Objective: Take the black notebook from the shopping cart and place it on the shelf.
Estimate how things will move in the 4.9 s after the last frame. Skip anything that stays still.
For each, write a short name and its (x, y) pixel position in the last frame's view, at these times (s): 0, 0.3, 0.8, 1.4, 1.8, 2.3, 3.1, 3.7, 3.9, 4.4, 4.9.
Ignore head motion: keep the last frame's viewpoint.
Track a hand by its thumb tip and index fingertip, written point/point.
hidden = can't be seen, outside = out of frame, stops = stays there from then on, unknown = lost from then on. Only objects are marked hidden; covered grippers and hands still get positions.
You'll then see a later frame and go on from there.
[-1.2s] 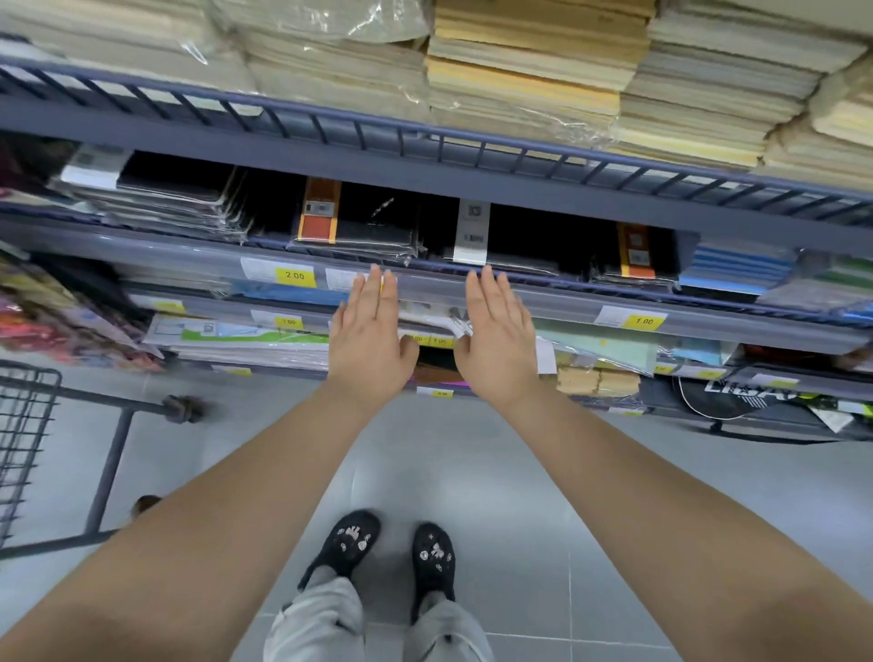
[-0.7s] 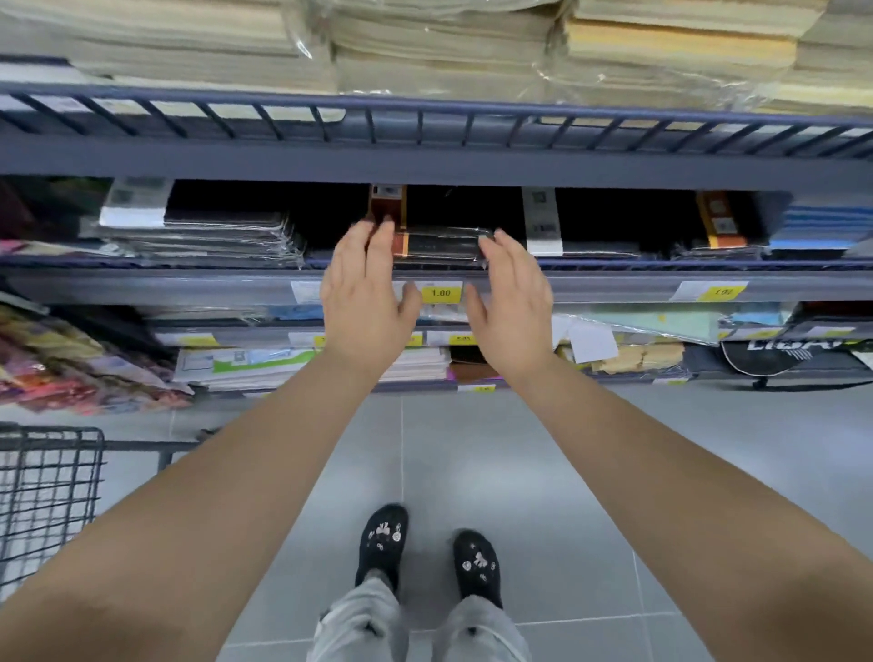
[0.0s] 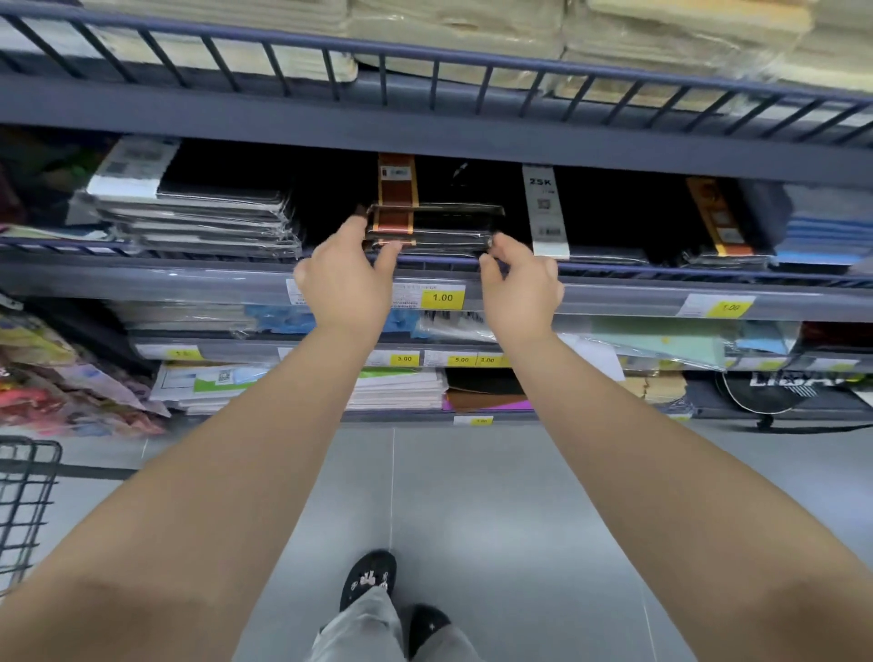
left hand: (386, 233)/(361, 232) (374, 229)/(351, 214) (399, 226)/(368, 206) (388, 229)/(353, 215) (393, 232)/(364, 220) (410, 313)/(387, 256) (392, 249)/(346, 206) (382, 231)/(361, 220) (392, 253)/(352, 213) (220, 327)/(174, 256) (216, 300)/(190, 234)
right hand: (490, 253)/(487, 242) (481, 254)/(483, 238) (478, 235)/(506, 200) (479, 247)/(494, 219) (489, 241)/(500, 221) (470, 278)/(508, 231) (470, 254)/(506, 217) (485, 244)/(499, 225) (471, 255)/(509, 219) (250, 344)/(277, 283) (243, 303)/(276, 241)

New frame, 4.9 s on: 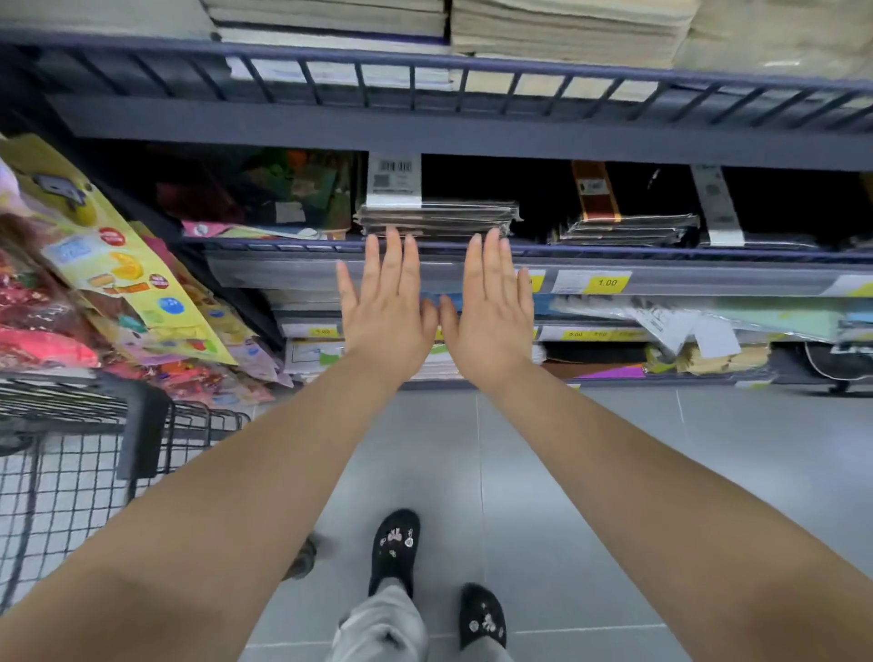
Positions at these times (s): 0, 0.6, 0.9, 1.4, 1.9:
left hand: (427, 292)/(404, 232) (401, 286)/(398, 213) (412, 284)/(404, 218) (387, 221)/(353, 223) (389, 215)/(351, 208)
right hand: (447, 295)/(480, 237) (459, 281)/(470, 222) (459, 275)/(470, 221) (483, 226)/(499, 221) (488, 226)/(516, 199)

